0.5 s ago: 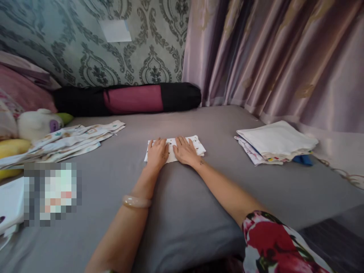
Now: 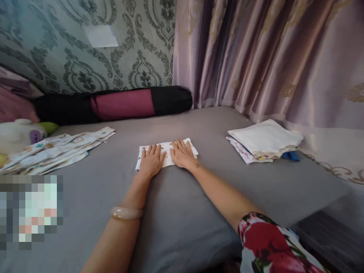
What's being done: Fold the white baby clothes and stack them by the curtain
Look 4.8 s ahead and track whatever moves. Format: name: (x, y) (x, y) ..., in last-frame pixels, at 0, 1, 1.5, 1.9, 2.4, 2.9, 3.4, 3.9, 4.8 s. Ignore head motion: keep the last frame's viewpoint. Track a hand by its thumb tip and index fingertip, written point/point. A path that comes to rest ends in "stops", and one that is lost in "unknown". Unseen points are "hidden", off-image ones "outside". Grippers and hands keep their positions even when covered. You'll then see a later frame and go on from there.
white baby garment with small dots: (167, 154) (167, 155) (164, 155) (169, 153) (227, 132) (270, 131) (271, 134) (267, 136) (262, 138)
left hand: (164, 154)/(160, 147) (142, 151)/(137, 158) (146, 148)/(138, 155) unknown
right hand: (171, 150)/(172, 142) (188, 146)/(191, 149) (187, 144)/(191, 148) (192, 143)/(195, 145) (253, 121)/(256, 122) (297, 117)/(298, 112) (299, 117)/(295, 116) (298, 121)/(293, 120) (273, 126)/(269, 126)

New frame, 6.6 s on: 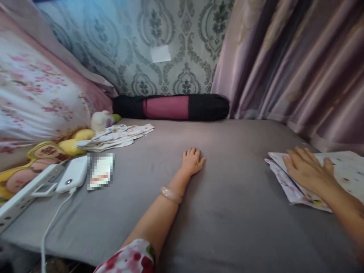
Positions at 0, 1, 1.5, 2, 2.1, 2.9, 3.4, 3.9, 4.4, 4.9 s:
white lion-print long-sleeved baby shirt: (118, 134) (122, 132) (121, 133) (150, 133) (164, 138) (205, 146) (208, 156) (206, 151) (207, 151) (205, 147)
left hand: (205, 158)/(201, 152) (101, 145)/(100, 140) (99, 139)/(97, 140) (164, 126)/(166, 127) (181, 132)/(183, 134) (200, 145)/(203, 131) (205, 145)/(206, 147) (191, 135)/(191, 137) (191, 145)/(191, 143) (185, 136)/(185, 137)
right hand: (285, 156)/(284, 151) (189, 162)/(194, 155) (188, 162)/(193, 155) (192, 161)/(194, 155) (197, 157)/(197, 151) (233, 137)/(230, 137) (222, 148)/(220, 142) (220, 145)/(219, 146) (221, 146)/(219, 146) (220, 147)/(217, 143)

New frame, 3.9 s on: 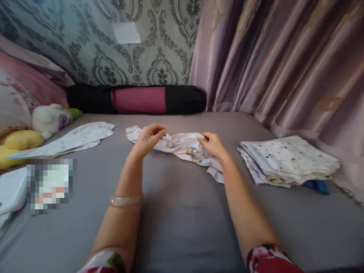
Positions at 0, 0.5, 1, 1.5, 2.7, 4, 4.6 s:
white lion-print long-sleeved baby shirt: (182, 147) (183, 147) (180, 143) (174, 133) (165, 98) (166, 104) (172, 161)
left hand: (167, 131)/(167, 132) (168, 140)/(169, 138) (161, 132)/(161, 133) (151, 110)/(151, 111) (134, 61)/(133, 64) unknown
right hand: (198, 139)/(197, 139) (199, 139)/(197, 139) (198, 140)/(195, 137) (201, 120)/(201, 122) (199, 65)/(197, 72) (215, 58)/(214, 63) (187, 130)/(187, 130)

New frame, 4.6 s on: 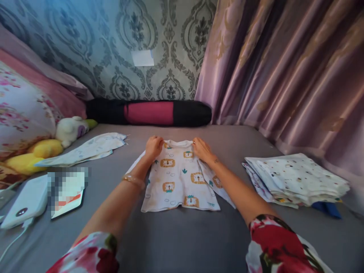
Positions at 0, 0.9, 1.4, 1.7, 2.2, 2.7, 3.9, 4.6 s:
white lion-print long-sleeved baby shirt: (179, 175) (176, 164) (176, 165) (179, 163) (179, 161) stops
left hand: (162, 141)/(163, 142) (163, 138)/(163, 139) (167, 137)/(166, 138) (175, 139)/(175, 136) (195, 146)/(198, 144) (200, 151)/(200, 145) (205, 151)/(200, 143) (206, 152)/(201, 143)
right hand: (193, 144)/(193, 143) (189, 139)/(189, 139) (187, 138)/(187, 137) (195, 136)/(196, 141) (212, 167)/(210, 161) (233, 151)/(232, 149) unknown

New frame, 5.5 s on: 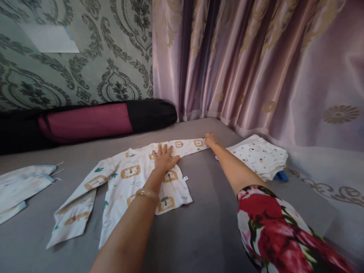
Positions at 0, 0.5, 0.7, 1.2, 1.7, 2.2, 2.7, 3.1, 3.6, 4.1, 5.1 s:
left hand: (178, 156)/(171, 147) (170, 158)/(164, 148) (166, 172)/(159, 161) (164, 189)/(160, 177) (164, 189)/(160, 177) (122, 180)/(120, 171) (70, 212)/(61, 217) (33, 198)/(40, 183) (22, 180)/(8, 172) (26, 185)/(20, 178) (100, 178)/(108, 176)
right hand: (205, 140)/(205, 137) (169, 147)/(169, 144) (173, 148)/(173, 143) (196, 142)/(195, 139) (152, 152)/(153, 145) (151, 151)/(152, 144) (117, 166)/(107, 159) (112, 166)/(107, 161) (99, 174)/(107, 160) (98, 172)/(106, 161) (108, 163)/(107, 159)

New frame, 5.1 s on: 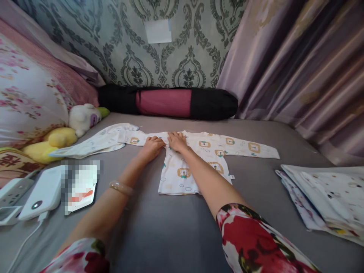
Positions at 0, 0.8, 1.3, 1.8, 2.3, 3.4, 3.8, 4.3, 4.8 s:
left hand: (162, 146)/(166, 147) (160, 150)/(162, 148) (167, 179)/(161, 179) (166, 182)/(158, 183) (160, 180)/(154, 178) (236, 191)/(231, 175) (234, 184)/(230, 170) (233, 193)/(232, 177) (235, 194)/(232, 177)
right hand: (168, 137)/(167, 134) (170, 137)/(169, 131) (229, 178)/(232, 183) (232, 184)/(233, 186) (234, 190)/(234, 186) (229, 153)/(224, 153) (213, 146)/(210, 144) (203, 139)/(207, 133) (202, 139)/(206, 133)

